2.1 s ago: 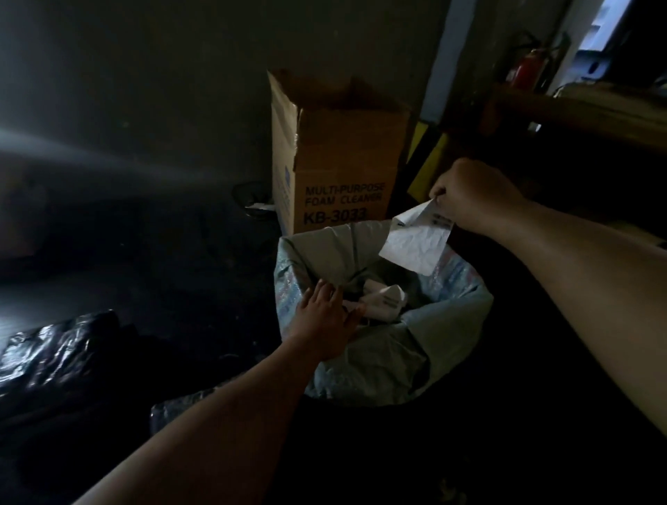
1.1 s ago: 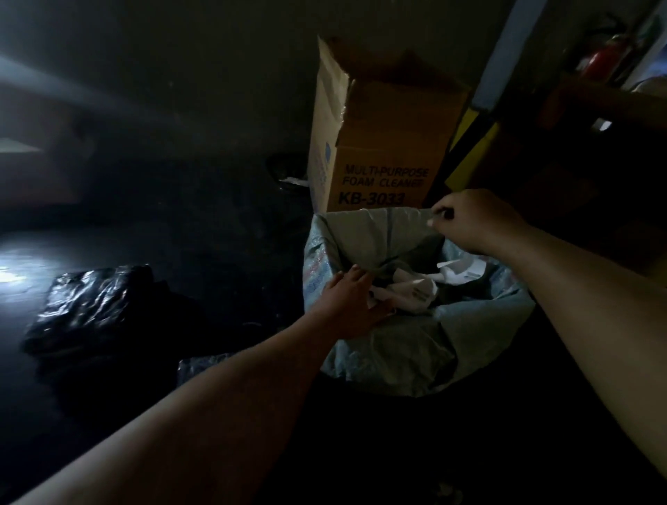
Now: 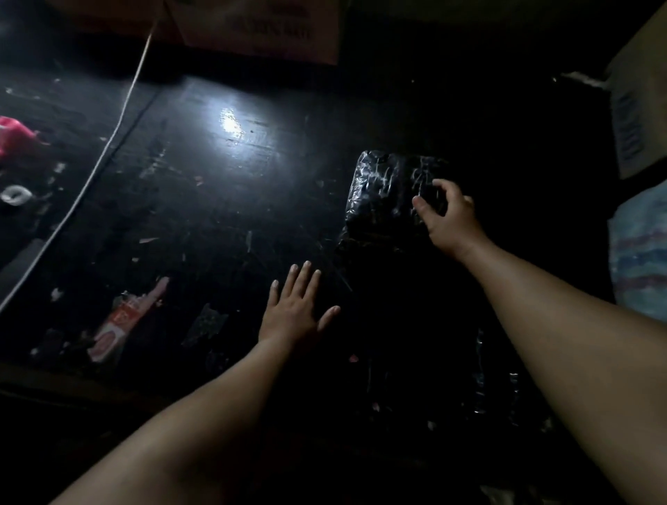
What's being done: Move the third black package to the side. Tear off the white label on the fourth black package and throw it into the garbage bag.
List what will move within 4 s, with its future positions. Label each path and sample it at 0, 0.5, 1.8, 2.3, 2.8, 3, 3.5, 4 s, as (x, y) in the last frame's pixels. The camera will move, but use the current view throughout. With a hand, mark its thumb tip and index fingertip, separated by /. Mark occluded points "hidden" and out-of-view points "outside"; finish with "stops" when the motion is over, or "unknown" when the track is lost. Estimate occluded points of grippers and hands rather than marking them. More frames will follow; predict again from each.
black plastic-wrapped package: (394, 198) (393, 198) (384, 347) (385, 343) (392, 343) stops
left hand: (336, 305)/(314, 267) (329, 309)/(310, 269) (320, 337)/(306, 297) (321, 336)/(305, 295) (327, 312)/(309, 294) (348, 271)/(325, 242) (393, 245)/(361, 178) (395, 247)/(359, 186)
right hand: (416, 197)/(434, 183) (412, 199)/(430, 178) (402, 368)/(418, 335) (401, 364)/(422, 331) (397, 318)/(420, 326) (401, 260)/(416, 246) (396, 194)/(407, 178) (390, 172)/(392, 169)

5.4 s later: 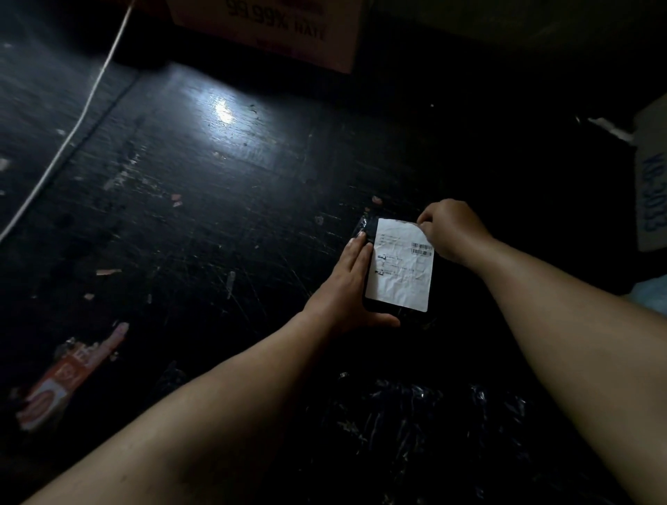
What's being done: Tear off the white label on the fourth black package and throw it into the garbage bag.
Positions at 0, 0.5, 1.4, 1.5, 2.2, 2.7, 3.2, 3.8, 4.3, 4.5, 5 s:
white paper label: (401, 264) (401, 265) (400, 266) (400, 266) (400, 268) (399, 274) (402, 279) (405, 285) (405, 292) (408, 292) (422, 299)
left hand: (399, 319)/(362, 239) (400, 320)/(364, 238) (397, 320)/(363, 239) (397, 321)/(363, 240) (399, 323)/(365, 237) (397, 322)/(363, 238) (399, 321)/(364, 240) (393, 334)/(376, 244) stops
right hand: (425, 222)/(418, 226) (413, 225)/(412, 224) (399, 220)/(400, 222) (402, 218)/(401, 220) (409, 224)/(403, 228) (403, 235)/(400, 232) (406, 249)/(402, 245) (414, 252)/(412, 248) (418, 270)/(413, 262) (423, 270)/(419, 260) (443, 275)/(437, 266)

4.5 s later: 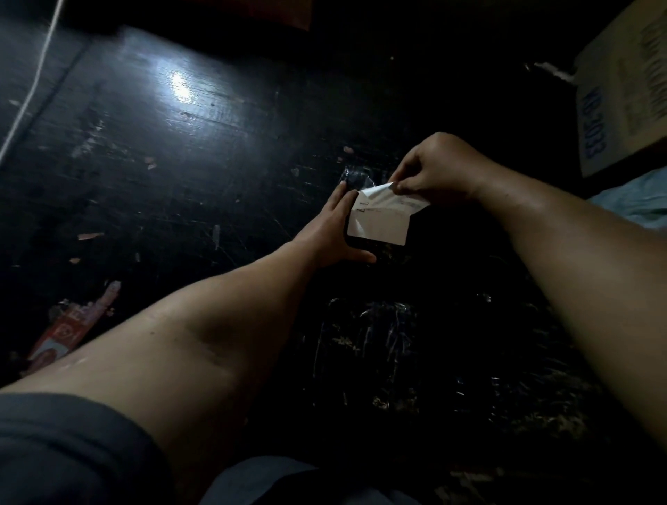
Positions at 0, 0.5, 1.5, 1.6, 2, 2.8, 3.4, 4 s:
white paper label: (384, 213) (396, 214) (457, 194) (456, 198) (475, 189) outside outside outside
left hand: (374, 259)/(356, 187) (373, 261)/(355, 188) (373, 264)/(354, 185) (372, 265)/(354, 184) (377, 262)/(357, 200) outside outside outside
right hand: (394, 189)/(390, 183) (412, 187)/(406, 182) (485, 137)/(472, 128) (481, 147)/(468, 138) (517, 140)/(503, 124) outside outside outside

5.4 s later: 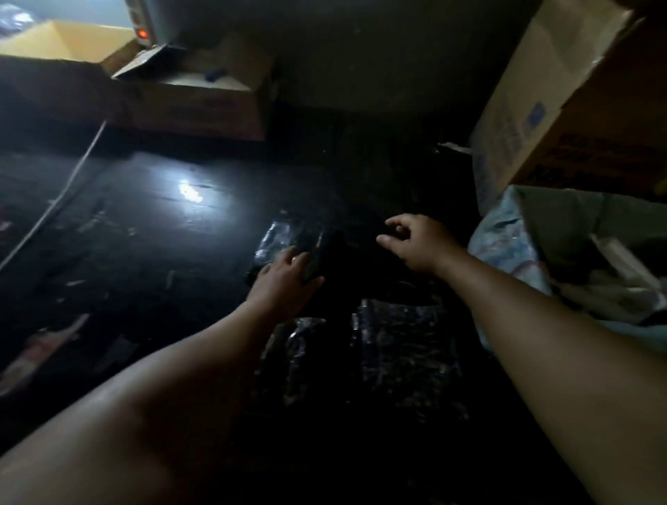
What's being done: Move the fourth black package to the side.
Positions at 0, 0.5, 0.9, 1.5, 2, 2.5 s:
black plastic-wrapped package: (296, 253) (296, 253) (295, 250) (281, 250) (272, 319) (274, 335)
left hand: (322, 280)/(307, 253) (223, 325)/(216, 297) (221, 327)/(215, 297) (221, 329)/(214, 298) (211, 372)/(202, 336) (210, 376)/(201, 336)
right hand: (376, 237)/(384, 223) (294, 258)/(314, 239) (292, 260)/(320, 245) (280, 239)/(303, 227) (282, 332)/(302, 309) (278, 356)/(300, 325)

